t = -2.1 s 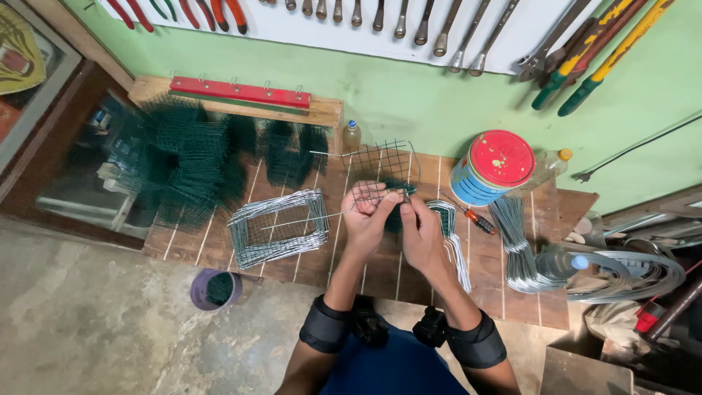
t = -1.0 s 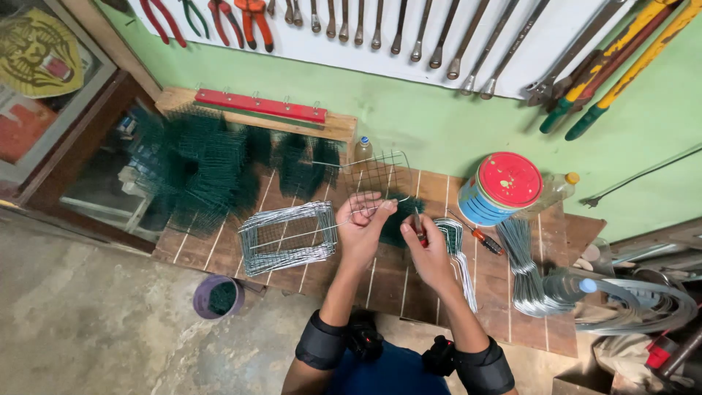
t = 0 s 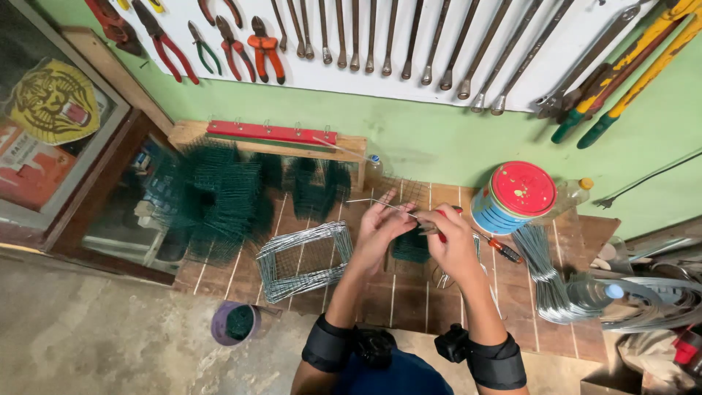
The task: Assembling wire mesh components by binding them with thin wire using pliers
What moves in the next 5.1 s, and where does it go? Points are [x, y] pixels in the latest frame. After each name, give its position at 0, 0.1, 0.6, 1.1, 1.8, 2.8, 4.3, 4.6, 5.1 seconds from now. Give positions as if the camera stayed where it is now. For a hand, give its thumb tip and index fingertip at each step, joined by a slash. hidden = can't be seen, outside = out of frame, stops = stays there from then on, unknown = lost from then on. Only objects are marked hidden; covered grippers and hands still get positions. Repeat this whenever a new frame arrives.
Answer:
green mesh panel on bent wire frame: [397, 193] [387, 190] [383, 192] [379, 189] [380, 190] [383, 193] [378, 193] stops
red-handled pliers: [434, 224] [427, 220] [412, 227] [406, 226] [413, 225] [417, 233] [389, 230] stops
left hand: [402, 214]/[394, 190] [396, 216]/[388, 189] [382, 217]/[382, 202] [379, 215]/[378, 209] [378, 216]/[376, 215] [384, 221]/[379, 221] [382, 216]/[385, 215] [385, 220]/[389, 215] [383, 218]/[379, 218]
right hand: [432, 229]/[421, 215] [424, 229]/[412, 215] [405, 233]/[399, 217] [398, 231]/[393, 214] [389, 224]/[402, 218] [400, 223]/[400, 228] [391, 228]/[390, 241] stops

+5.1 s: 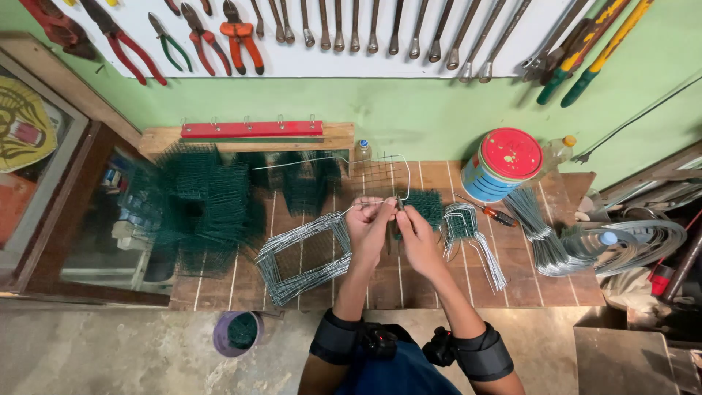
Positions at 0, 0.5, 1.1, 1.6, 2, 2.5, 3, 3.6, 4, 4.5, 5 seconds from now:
green mesh panel on bent wire frame: [381, 179] [397, 184] [411, 184] [401, 182] [387, 174] [407, 191] [449, 183] [457, 156] [479, 157] [500, 177] [490, 153]
red-handled pliers: [399, 214] [431, 207] [440, 206] [435, 204] [417, 210] [436, 222] [466, 209] [500, 192] [541, 183] [559, 164] [551, 169]
left hand: [390, 201]/[385, 202] [398, 207]/[394, 206] [403, 212]/[402, 209] [402, 209]/[399, 208] [397, 203]/[396, 202] [426, 214]/[428, 211] [460, 200]/[458, 198] [462, 183]/[465, 185] [467, 182]/[463, 173] [471, 174]/[473, 164] [497, 178]/[453, 144]
right hand: [400, 214]/[398, 221] [418, 220]/[424, 202] [419, 220]/[434, 207] [416, 214]/[429, 203] [408, 208]/[413, 210] [434, 219]/[432, 230] [467, 210]/[463, 225] [486, 196]/[494, 184] [524, 178]/[523, 177] [543, 159]/[536, 169] [541, 158]/[527, 172]

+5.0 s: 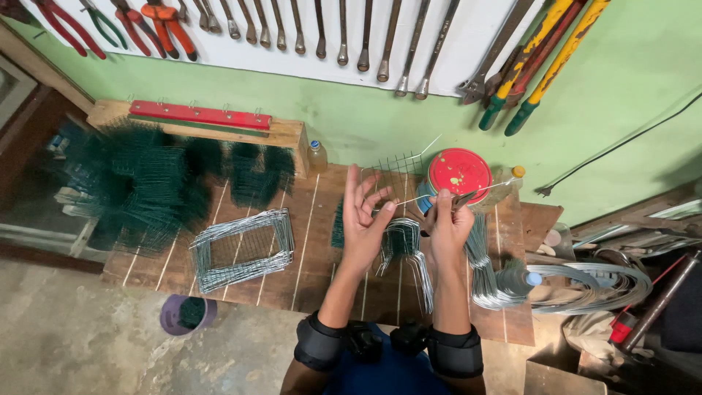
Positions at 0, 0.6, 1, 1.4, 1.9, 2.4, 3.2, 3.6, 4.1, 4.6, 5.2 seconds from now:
green mesh panel on bent wire frame: [393, 180] [372, 179] [365, 177] [357, 177] [352, 188] [354, 192] [355, 200] [356, 197] [372, 176] [336, 170] [311, 167]
red-handled pliers: [454, 204] [432, 204] [433, 203] [430, 203] [427, 199] [424, 203] [421, 204] [421, 203] [436, 205] [399, 209] [363, 218]
left hand: [392, 207]/[354, 167] [378, 202]/[379, 186] [376, 202]/[368, 181] [372, 202]/[360, 179] [343, 185]/[320, 171] [332, 180]/[338, 184] [334, 180]/[339, 185] [332, 185]/[328, 182] [363, 197]/[353, 178] [353, 198]/[354, 176] [329, 194]/[329, 174]
right hand: [445, 191]/[432, 204] [422, 193]/[408, 205] [422, 192]/[407, 204] [418, 192]/[403, 203] [413, 190]/[402, 204] [410, 195]/[401, 207] [411, 195]/[401, 209] [409, 196]/[399, 210] [427, 193]/[410, 207] [389, 196]/[375, 205] [341, 200]/[342, 194]

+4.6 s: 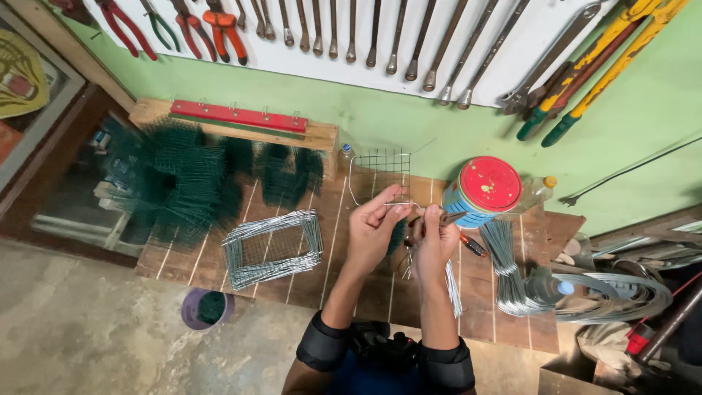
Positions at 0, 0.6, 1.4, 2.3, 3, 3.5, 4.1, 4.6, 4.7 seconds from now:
green mesh panel on bent wire frame: [381, 178] [356, 174] [350, 192] [330, 182] [328, 184] [326, 188] [327, 191] stops
red-handled pliers: [443, 219] [407, 227] [399, 221] [367, 216] [380, 224] [364, 220] [362, 220] [359, 227] [357, 228]
left hand: [398, 207]/[398, 185] [374, 202]/[374, 182] [368, 212]/[375, 202] [349, 200]/[348, 181] [351, 202]/[350, 184] [351, 208]/[351, 190] [354, 210]/[353, 192] stops
right hand: [434, 207]/[418, 215] [385, 209]/[386, 202] [381, 211]/[377, 211] [363, 216]/[359, 214] [365, 225]/[379, 199] [364, 222]/[363, 220] [367, 217]/[361, 234] [365, 221]/[362, 243] [362, 221]/[361, 243]

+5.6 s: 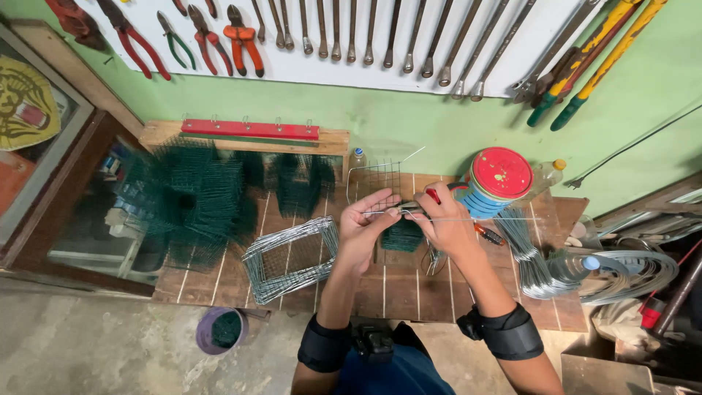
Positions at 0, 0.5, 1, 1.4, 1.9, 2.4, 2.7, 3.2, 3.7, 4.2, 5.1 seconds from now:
green mesh panel on bent wire frame: [375, 185] [372, 183] [373, 192] [385, 185] [400, 194] [399, 193] [398, 192] [400, 189] [420, 183] [429, 180] [436, 179]
red-handled pliers: [426, 201] [414, 208] [405, 220] [441, 203] [451, 206] [441, 225] [438, 227] [448, 229] [471, 232] [486, 222] [493, 218]
left hand: [395, 214]/[391, 190] [398, 210]/[391, 187] [398, 209]/[394, 193] [404, 214]/[400, 190] [413, 224]/[413, 198] [419, 223]/[418, 199] [421, 222]/[420, 199] [418, 219]/[411, 191] [424, 221]/[422, 186] [433, 218]/[436, 183] [443, 216]/[437, 180]
right hand: [409, 217]/[418, 202] [406, 213]/[414, 210] [408, 220]/[408, 238] [423, 222]/[430, 202] [432, 231]/[444, 215] [434, 232]/[448, 222] [430, 229]/[441, 230] [437, 224]/[439, 212] [470, 218]/[465, 224] [484, 209]/[476, 221] [490, 206]/[482, 218]

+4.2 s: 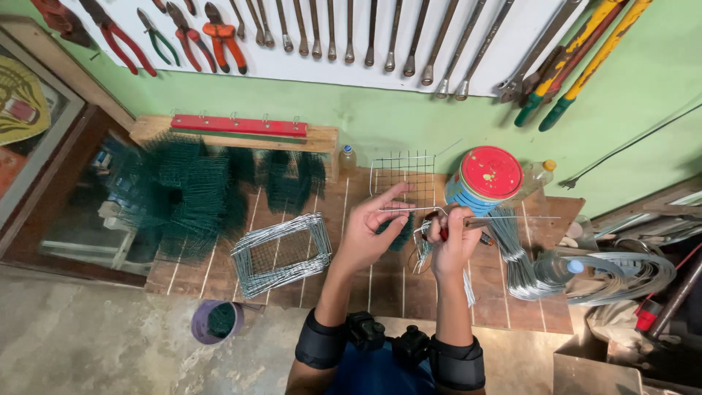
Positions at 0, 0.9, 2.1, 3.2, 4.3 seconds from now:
red-handled pliers: [461, 224] [468, 220] [434, 220] [404, 223] [426, 222]
left hand: [404, 220]/[408, 184] [416, 218]/[411, 180] [404, 207]/[399, 180] [397, 207]/[396, 190] [399, 215]/[403, 195]
right hand: [458, 211]/[451, 223] [465, 208]/[458, 220] [426, 221]/[425, 212] [410, 215]/[405, 235] [413, 225]/[417, 212]

